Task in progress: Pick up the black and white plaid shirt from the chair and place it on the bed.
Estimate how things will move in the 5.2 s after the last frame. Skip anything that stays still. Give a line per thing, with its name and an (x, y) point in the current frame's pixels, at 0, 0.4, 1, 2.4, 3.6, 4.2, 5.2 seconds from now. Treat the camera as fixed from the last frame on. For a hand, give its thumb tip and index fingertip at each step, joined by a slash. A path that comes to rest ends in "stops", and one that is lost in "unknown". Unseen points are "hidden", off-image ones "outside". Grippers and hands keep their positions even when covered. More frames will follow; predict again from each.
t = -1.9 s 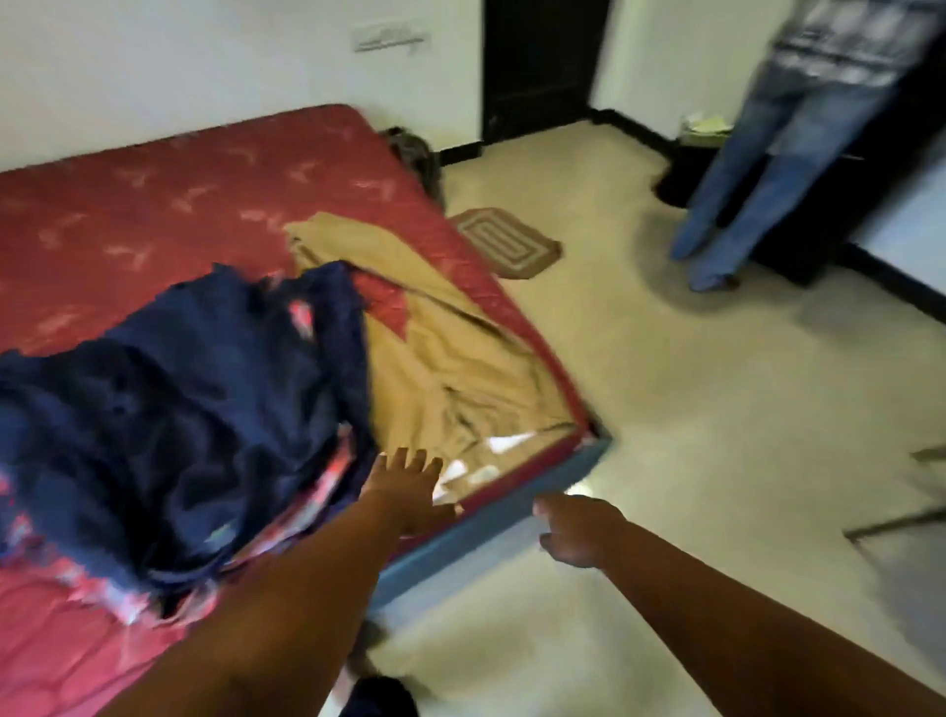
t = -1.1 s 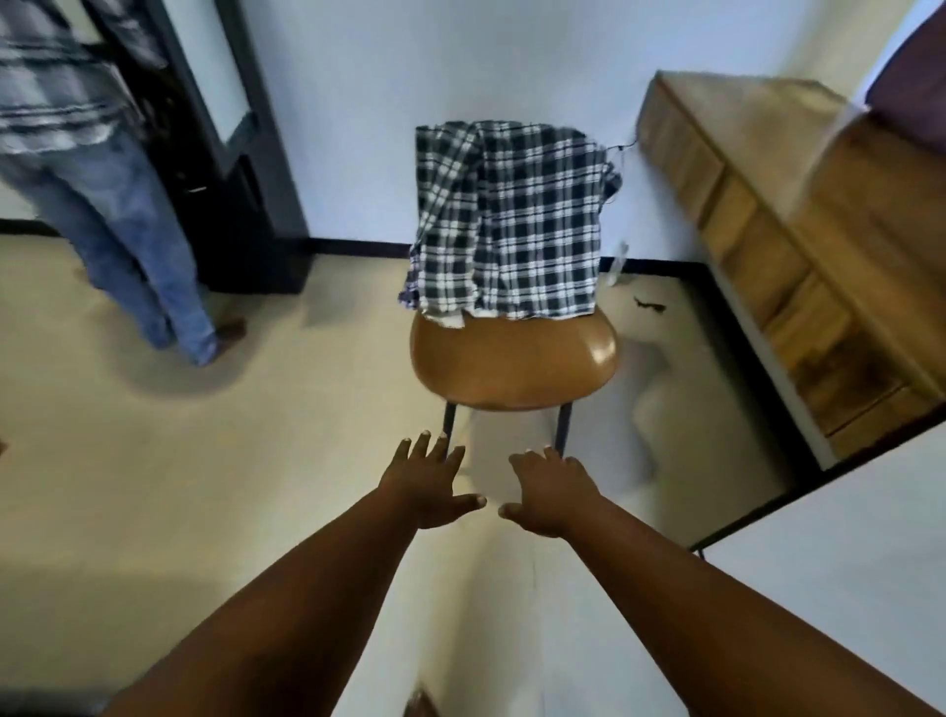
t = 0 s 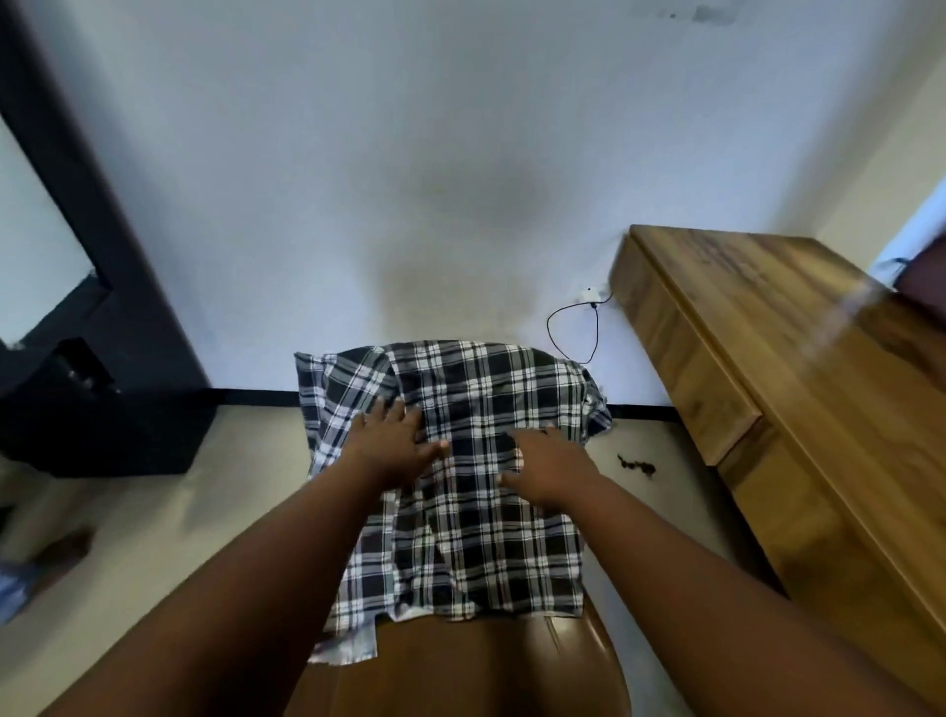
black and white plaid shirt: (461, 480) (452, 475) (455, 475) (449, 615) hidden hidden hidden
left hand: (446, 440)/(417, 399) (394, 324)/(363, 334) (371, 361)/(370, 377) (388, 541)/(337, 523) unknown
right hand: (496, 472)/(508, 426) (505, 336)/(520, 351) (513, 369)/(523, 378) (494, 619)/(503, 602) unknown

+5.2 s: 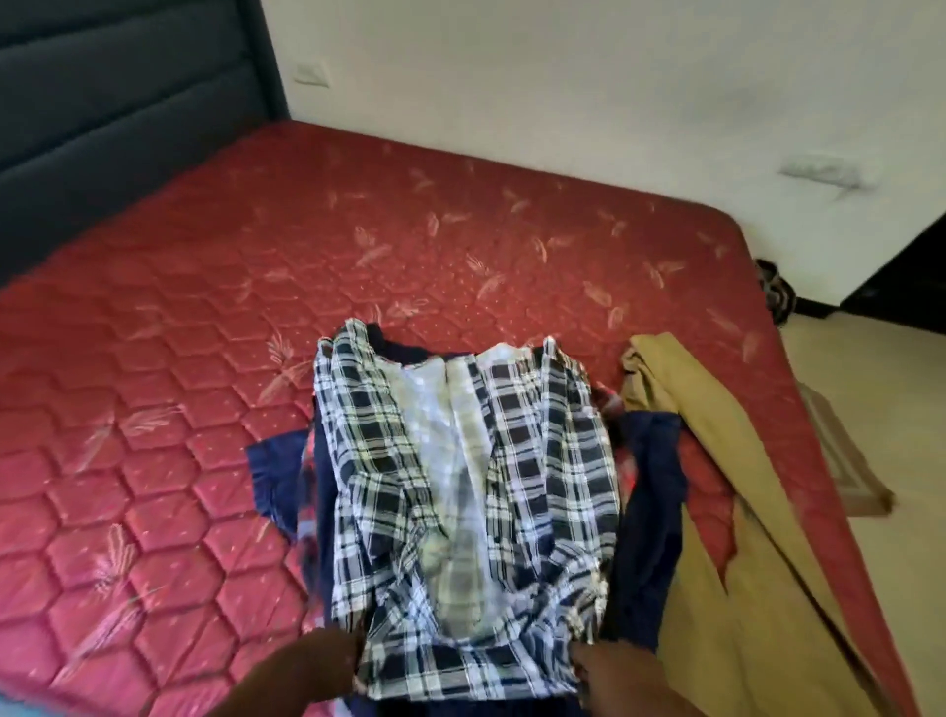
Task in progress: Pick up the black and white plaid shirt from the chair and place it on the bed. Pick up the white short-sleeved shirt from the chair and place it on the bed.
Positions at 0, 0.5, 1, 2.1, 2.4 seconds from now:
black and white plaid shirt: (466, 517) (456, 486) (484, 495) stops
left hand: (348, 667)/(339, 668) (523, 659)/(505, 605) outside unknown
right hand: (580, 667)/(563, 646) outside/(585, 687) outside unknown

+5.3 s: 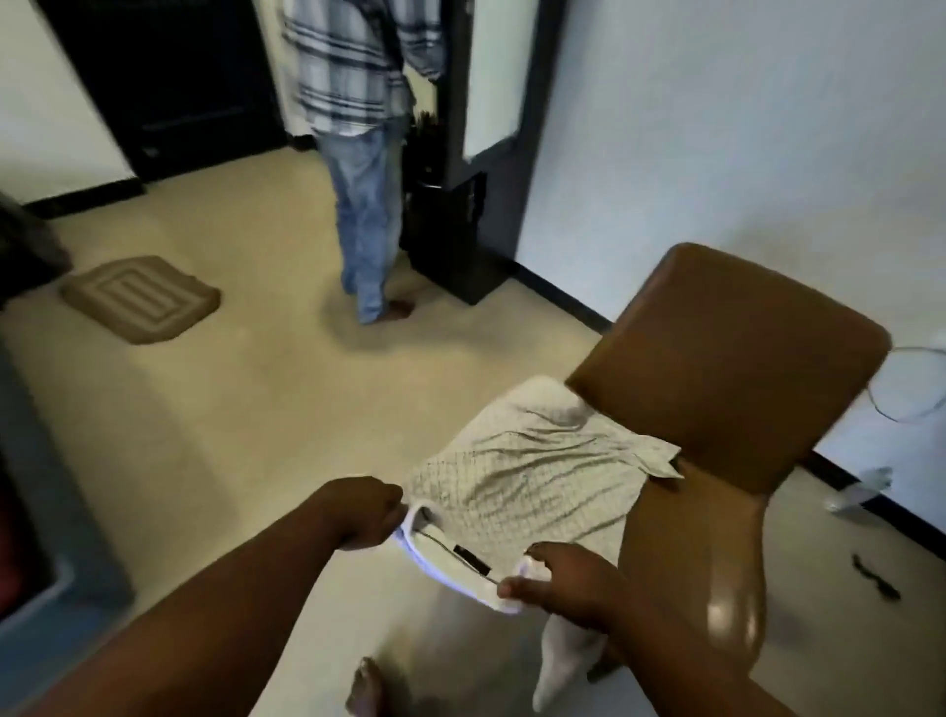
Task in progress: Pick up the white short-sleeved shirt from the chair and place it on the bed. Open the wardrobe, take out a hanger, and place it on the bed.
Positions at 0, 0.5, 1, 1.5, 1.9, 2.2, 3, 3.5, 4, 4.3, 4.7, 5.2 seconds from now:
white short-sleeved shirt: (525, 488) outside hidden hidden hidden hidden hidden outside outside outside hidden hidden
left hand: (406, 501)/(389, 503) outside unknown

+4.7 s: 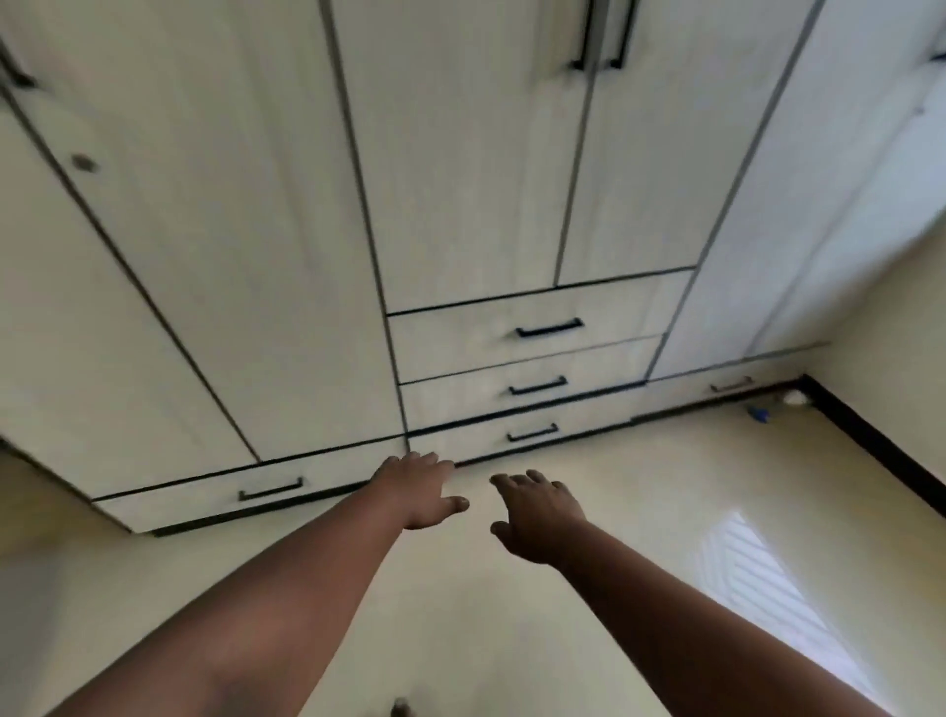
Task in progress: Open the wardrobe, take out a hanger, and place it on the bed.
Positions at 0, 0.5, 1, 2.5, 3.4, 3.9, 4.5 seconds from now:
pale wood wardrobe door with black handle: (89, 347) (89, 347) (89, 347) outside hidden hidden hidden
pale wood wardrobe door with handle and keyhole: (236, 222) (236, 222) (236, 222) outside outside outside outside
left hand: (468, 499)/(451, 462) (219, 374)/(203, 335) outside outside unknown
right hand: (493, 520)/(496, 476) (213, 405)/(209, 355) outside outside outside unknown

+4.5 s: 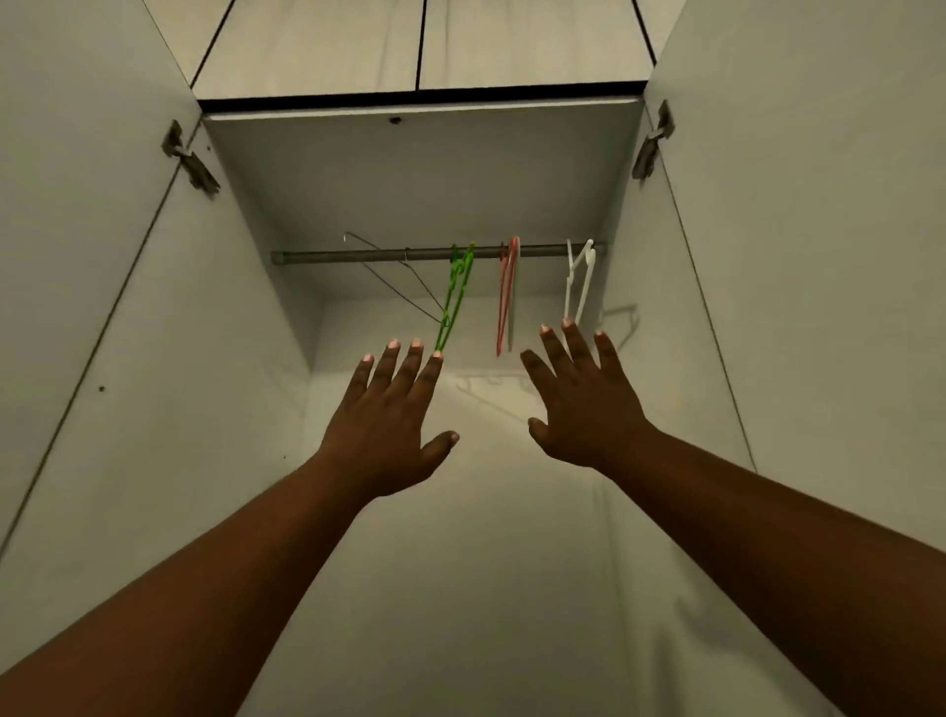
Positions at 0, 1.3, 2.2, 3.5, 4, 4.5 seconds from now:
green plastic hanger: (455, 296) (455, 296) (455, 296) (442, 307) (439, 274) (422, 364)
coral red plastic hanger: (506, 293) (506, 293) (513, 305) (507, 312) (496, 292) (511, 388)
left hand: (458, 426)/(434, 346) (479, 321)/(479, 266) (470, 289)/(458, 231) (437, 333)/(419, 326) (445, 283)/(438, 272) (408, 363)/(396, 361)
right hand: (527, 412)/(525, 338) (521, 285)/(521, 234) (548, 286)/(550, 280) (531, 310)/(532, 305) (524, 290)/(523, 284) (547, 386)/(549, 386)

